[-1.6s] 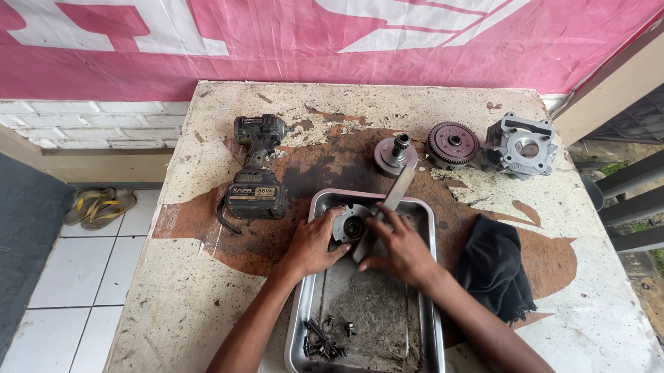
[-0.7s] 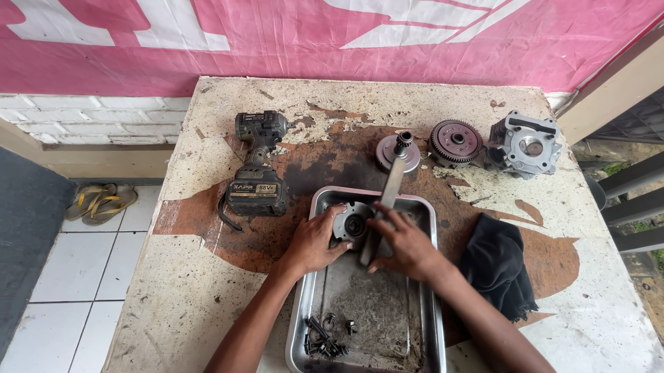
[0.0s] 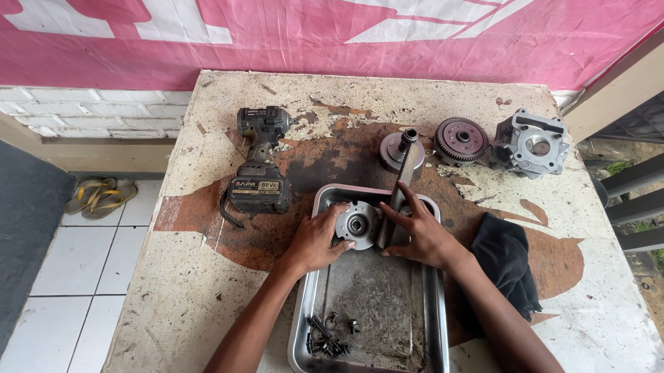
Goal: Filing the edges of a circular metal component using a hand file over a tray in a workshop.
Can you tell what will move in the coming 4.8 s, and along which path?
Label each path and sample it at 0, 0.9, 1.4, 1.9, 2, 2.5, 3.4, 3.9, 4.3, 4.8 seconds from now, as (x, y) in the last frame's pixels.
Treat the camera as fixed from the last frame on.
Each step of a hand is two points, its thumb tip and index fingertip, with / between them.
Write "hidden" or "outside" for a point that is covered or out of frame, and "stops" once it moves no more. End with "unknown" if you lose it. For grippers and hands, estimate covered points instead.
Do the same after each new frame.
flat metal hand file: (398, 196) (392, 203) (387, 208) (387, 207) (393, 201) (391, 201) (397, 203) (403, 200) (411, 194) (416, 194)
right hand: (380, 257)/(376, 204) (366, 264)/(367, 215) (359, 261)/(363, 219) (360, 264)/(362, 224) (365, 254)/(368, 214) (367, 257)/(365, 216) (367, 258)/(369, 218) (368, 254)/(372, 212) (373, 246)/(381, 205) (375, 241)/(393, 199)

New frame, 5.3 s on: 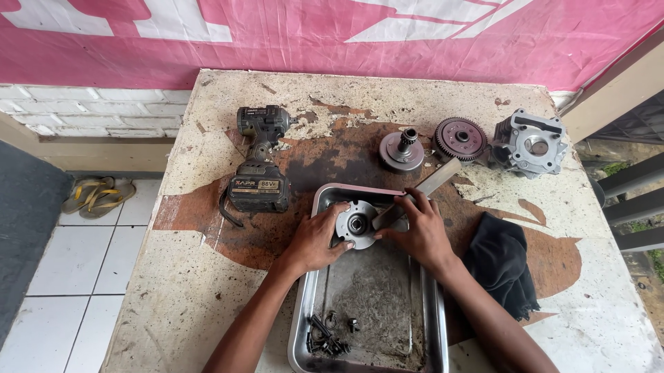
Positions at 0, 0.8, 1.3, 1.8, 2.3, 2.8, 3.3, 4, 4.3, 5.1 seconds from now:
flat metal hand file: (416, 194) (386, 215) (393, 209) (401, 202) (405, 197) (406, 199) (395, 206) (396, 204) (372, 229) (378, 225)
right hand: (373, 239)/(392, 200) (356, 270)/(364, 224) (361, 261)/(372, 216) (366, 255)/(377, 211) (370, 249)/(381, 206) (370, 249)/(381, 207) (365, 256)/(374, 214) (367, 256)/(376, 212) (350, 286)/(353, 241) (351, 281)/(358, 235)

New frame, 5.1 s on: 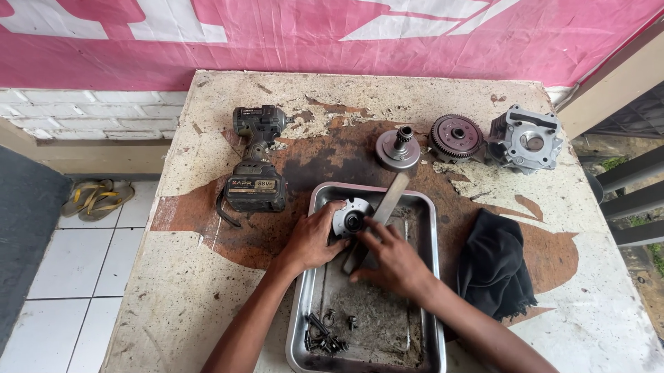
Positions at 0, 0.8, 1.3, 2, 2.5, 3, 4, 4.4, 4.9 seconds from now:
flat metal hand file: (376, 223) (393, 193) (381, 203) (399, 194) (391, 200) (398, 198) (376, 214) (393, 200) (397, 197)
right hand: (350, 278)/(356, 232) (377, 257)/(373, 208) (367, 268)/(362, 218) (370, 248)/(377, 204) (363, 254)/(369, 208) (367, 251)/(373, 209) (359, 272)/(357, 226) (365, 255)/(370, 211) (367, 255)/(372, 208)

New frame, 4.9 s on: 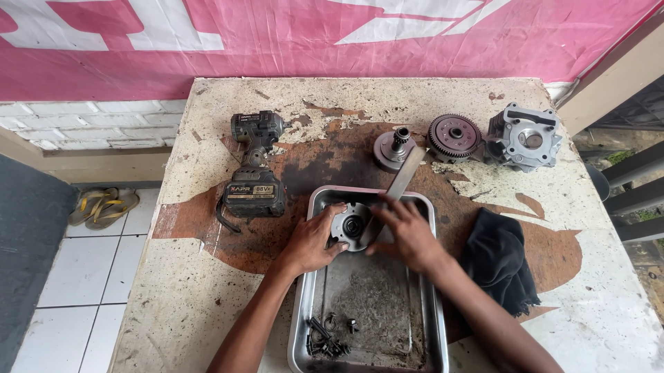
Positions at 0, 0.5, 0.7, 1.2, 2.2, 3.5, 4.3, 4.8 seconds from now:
flat metal hand file: (392, 197) (394, 196) (375, 216) (381, 211) (381, 212) (380, 209) (392, 195) (392, 197)
right hand: (365, 256)/(368, 209) (368, 253)/(373, 206) (362, 278)/(356, 230) (366, 270)/(363, 224) (358, 276)/(356, 228) (366, 275)/(358, 229) (369, 257)/(368, 209) (367, 259)/(369, 208)

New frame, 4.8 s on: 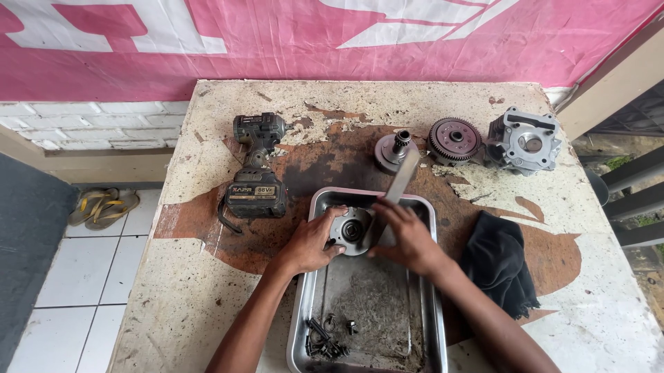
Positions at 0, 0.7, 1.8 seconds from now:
flat metal hand file: (391, 199) (387, 204) (368, 216)
right hand: (366, 260)/(369, 209) (362, 266)/(366, 217) (358, 281)/(349, 233)

